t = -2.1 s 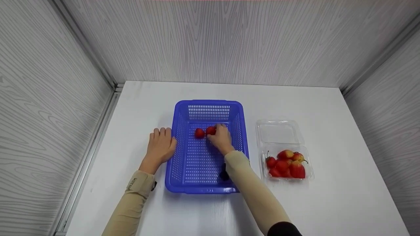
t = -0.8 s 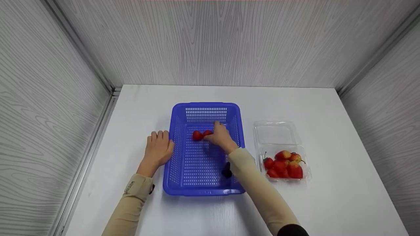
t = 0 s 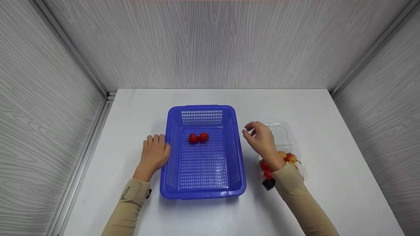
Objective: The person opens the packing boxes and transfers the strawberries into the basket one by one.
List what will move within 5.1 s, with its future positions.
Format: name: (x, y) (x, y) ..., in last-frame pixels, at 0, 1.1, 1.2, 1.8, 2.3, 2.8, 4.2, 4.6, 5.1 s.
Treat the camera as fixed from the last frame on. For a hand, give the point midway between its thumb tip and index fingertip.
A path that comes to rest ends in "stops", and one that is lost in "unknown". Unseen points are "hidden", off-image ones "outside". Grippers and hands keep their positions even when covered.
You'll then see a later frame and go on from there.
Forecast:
red and yellow strawberry: (282, 155) (282, 155) (274, 156) (271, 156) (268, 156) (268, 150) (224, 123) (218, 125) (216, 128)
right hand: (242, 127) (269, 151) (272, 152) (272, 153) (269, 153) (267, 149) (224, 124) (218, 125) (217, 126)

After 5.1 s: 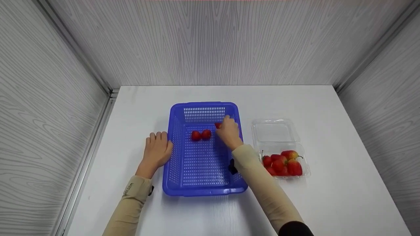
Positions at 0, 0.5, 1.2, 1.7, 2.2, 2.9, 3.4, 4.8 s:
red and yellow strawberry: (219, 125) (215, 132) (214, 133) (214, 134) (215, 136) stops
right hand: (219, 123) (218, 125) (214, 131) (214, 131) (216, 125) (246, 118) (267, 133) (261, 155)

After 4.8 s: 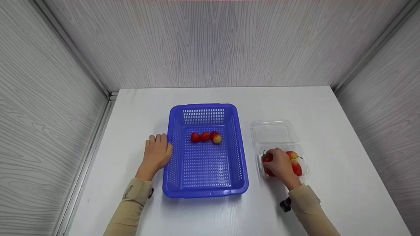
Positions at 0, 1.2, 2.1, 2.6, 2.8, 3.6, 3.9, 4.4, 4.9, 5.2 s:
small red strawberry with stem: (267, 158) (258, 137) (215, 133) (200, 140) (198, 142) (196, 149) stops
right hand: (261, 156) (251, 133) (209, 130) (196, 138) (194, 141) (192, 146) (192, 145) (193, 141) (204, 123) (224, 116)

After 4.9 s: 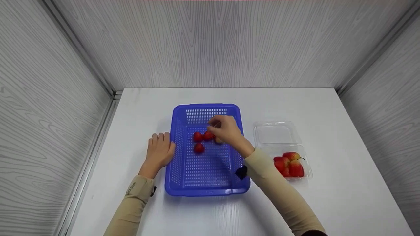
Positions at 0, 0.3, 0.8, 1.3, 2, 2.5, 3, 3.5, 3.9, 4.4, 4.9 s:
plump red strawberry: (280, 166) (280, 166) (280, 166) (278, 165) (275, 163) (272, 161) (274, 158) (269, 149) (254, 140) (229, 132) (214, 134)
right hand: (206, 123) (226, 116) (259, 124) (272, 155) (270, 160) (267, 159) (269, 156) (264, 147) (250, 138) (225, 130) (211, 134)

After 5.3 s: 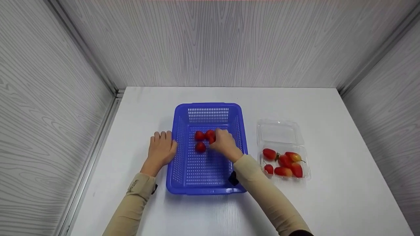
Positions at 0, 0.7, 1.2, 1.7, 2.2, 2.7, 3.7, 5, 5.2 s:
red strawberry with green leaves: (270, 154) (270, 154) (270, 154) (270, 154) (270, 154) (270, 154) (269, 154) (272, 145) (269, 141)
right hand: (210, 139) (208, 142) (207, 142) (215, 134) (235, 119) (266, 127) (266, 151) (268, 143) (266, 140)

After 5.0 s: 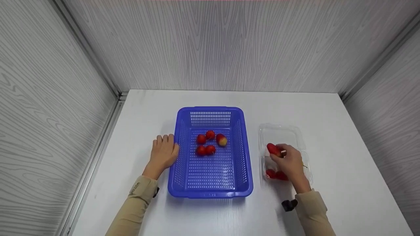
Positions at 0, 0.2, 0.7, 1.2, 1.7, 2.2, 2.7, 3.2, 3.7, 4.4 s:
red strawberry with green leaves: (274, 149) (271, 146) (255, 137) (235, 137) (223, 140) (219, 148) (220, 148) (220, 148) (219, 150) (223, 151)
right hand: (270, 147) (268, 144) (250, 134) (232, 135) (221, 138) (220, 146) (218, 147) (219, 146) (219, 142) (231, 128)

